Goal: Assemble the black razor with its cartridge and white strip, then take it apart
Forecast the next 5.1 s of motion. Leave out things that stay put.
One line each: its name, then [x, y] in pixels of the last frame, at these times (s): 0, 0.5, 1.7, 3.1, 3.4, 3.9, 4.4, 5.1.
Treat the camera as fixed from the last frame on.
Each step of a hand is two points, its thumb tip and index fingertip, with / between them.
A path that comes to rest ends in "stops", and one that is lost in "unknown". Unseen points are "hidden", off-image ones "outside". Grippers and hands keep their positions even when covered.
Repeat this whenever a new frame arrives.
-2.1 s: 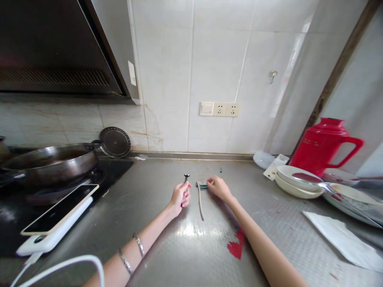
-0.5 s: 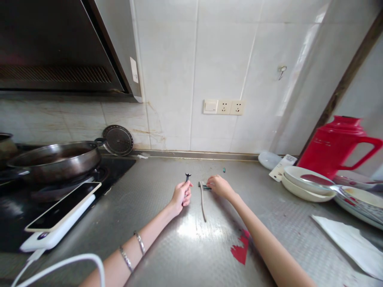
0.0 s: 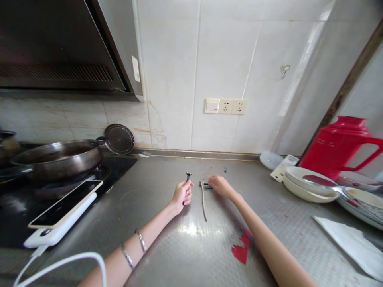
black and silver razor handle: [188, 180] [184, 181] [194, 182] [194, 184] [195, 184] [195, 184] [195, 183] [187, 179]
black and green razor cartridge: [207, 184] [201, 176] [195, 172] [195, 173] [195, 174] [195, 173] [195, 172] [189, 163]
left hand: [192, 180]/[192, 186] [189, 179]/[189, 185] [198, 188]/[197, 186] [198, 188]/[197, 186] [199, 188]/[199, 186] [199, 187]/[198, 185] [200, 187]/[199, 185] [190, 175]/[192, 173]
right hand: [210, 183]/[208, 186] [204, 176]/[202, 179] [202, 173]/[197, 172] [201, 174]/[196, 174] [202, 174]/[196, 175] [202, 174]/[197, 174] [202, 173]/[197, 173] [198, 174]/[196, 177]

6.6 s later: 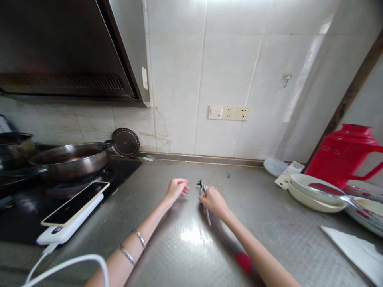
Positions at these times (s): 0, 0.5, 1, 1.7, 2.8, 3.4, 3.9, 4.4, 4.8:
black and green razor cartridge: [229, 175] [229, 175] [229, 175] hidden [229, 175] [216, 166] [207, 173] stops
left hand: [185, 184]/[188, 183] [186, 185]/[189, 184] [186, 186]/[188, 182] [187, 188]/[188, 182] [186, 174]/[187, 169] [193, 164]/[193, 168] [208, 178]/[207, 183] [204, 177]/[203, 181] [204, 174]/[204, 178]
right hand: [203, 197]/[204, 201] [201, 199]/[203, 201] [199, 200]/[202, 202] [225, 176]/[223, 174] [230, 177]/[227, 171] [215, 171]/[215, 160] [205, 181]/[204, 168] [209, 178]/[206, 175] [212, 177]/[209, 175]

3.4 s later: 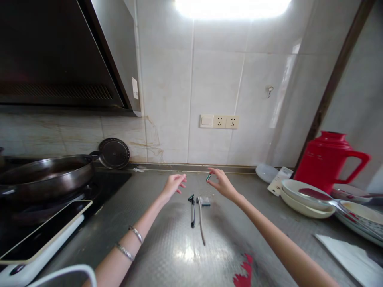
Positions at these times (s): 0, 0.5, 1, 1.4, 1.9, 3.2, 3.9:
black and green razor cartridge: [209, 177] [200, 186] [198, 188] [200, 187] [207, 198] [207, 202] [207, 202]
left hand: [185, 175]/[186, 179] [201, 190]/[201, 196] [198, 189]/[197, 193] [197, 186]/[197, 190] [195, 189]/[195, 193] [198, 208]/[192, 213] [197, 204]/[193, 211]
right hand: [209, 181]/[208, 170] [199, 194]/[197, 179] [203, 190]/[199, 187] [205, 189]/[202, 186] [213, 199]/[209, 192] [218, 188]/[215, 187] [218, 202]/[217, 205]

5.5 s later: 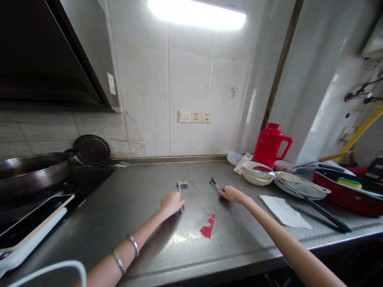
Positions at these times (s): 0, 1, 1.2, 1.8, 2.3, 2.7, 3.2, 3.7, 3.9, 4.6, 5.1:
white toothbrush-like strip: [180, 196] [190, 185] [193, 184] [224, 181] [224, 187] [224, 188] [224, 192] stops
black and green razor cartridge: [184, 184] [184, 184] [184, 184] [184, 184] [184, 184] [184, 184] [185, 184] [198, 186] [205, 189] [233, 188] [230, 187]
clear plastic cartridge case: [184, 184] [184, 184] [184, 184] [184, 184] [184, 184] [183, 184] [184, 184] [198, 186] [205, 188] [233, 188] [231, 187]
left hand: [183, 200]/[179, 204] [189, 195]/[188, 196] [194, 196]/[192, 197] [183, 188]/[181, 186] [182, 190]/[181, 183] [183, 189]/[182, 182] [183, 188]/[183, 180] [197, 192]/[195, 179] [203, 196]/[202, 182] [182, 187]/[182, 183] [173, 187]/[175, 183]

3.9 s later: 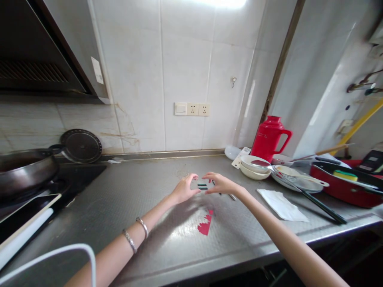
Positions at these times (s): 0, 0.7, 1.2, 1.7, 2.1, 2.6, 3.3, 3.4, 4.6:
black and green razor cartridge: [202, 185] [230, 183] [228, 182] [228, 182] hidden hidden [227, 183] stops
clear plastic cartridge case: [202, 184] [230, 183] [228, 182] [228, 182] hidden hidden [227, 183] stops
left hand: [200, 192]/[199, 178] [178, 184]/[178, 179] [169, 183]/[171, 180] [162, 184]/[164, 181] [153, 184]/[155, 182] [154, 185]/[156, 184] [144, 185]/[145, 179] [143, 186]/[144, 179] [149, 187]/[145, 183]
right hand: [206, 194]/[200, 180] [234, 188]/[229, 179] [232, 187]/[226, 179] [232, 186]/[227, 176] [224, 182]/[228, 187] [223, 186]/[225, 188] [200, 180]/[202, 184] [197, 181]/[200, 185] [198, 183]/[196, 183]

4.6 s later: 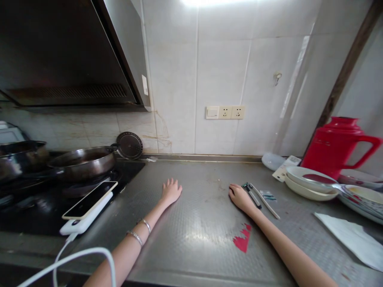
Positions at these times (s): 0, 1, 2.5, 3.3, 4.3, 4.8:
black and silver razor handle: [254, 198] [256, 195] [199, 184] [194, 188] stops
white toothbrush-like strip: [264, 202] [264, 202] [264, 202] [257, 192] [244, 194] [209, 190]
black and green razor cartridge: [245, 186] [245, 185] [195, 173] [193, 179] stops
left hand: [180, 186]/[177, 181] [180, 186]/[177, 181] [199, 182]/[198, 189] [196, 186]/[192, 190] [196, 188]/[192, 193] [196, 190]/[192, 193]
right hand: [231, 190]/[228, 189] [258, 200]/[256, 201] [227, 185]/[227, 189] [255, 193]/[256, 198] [244, 195]/[248, 203] [208, 192]/[211, 195]

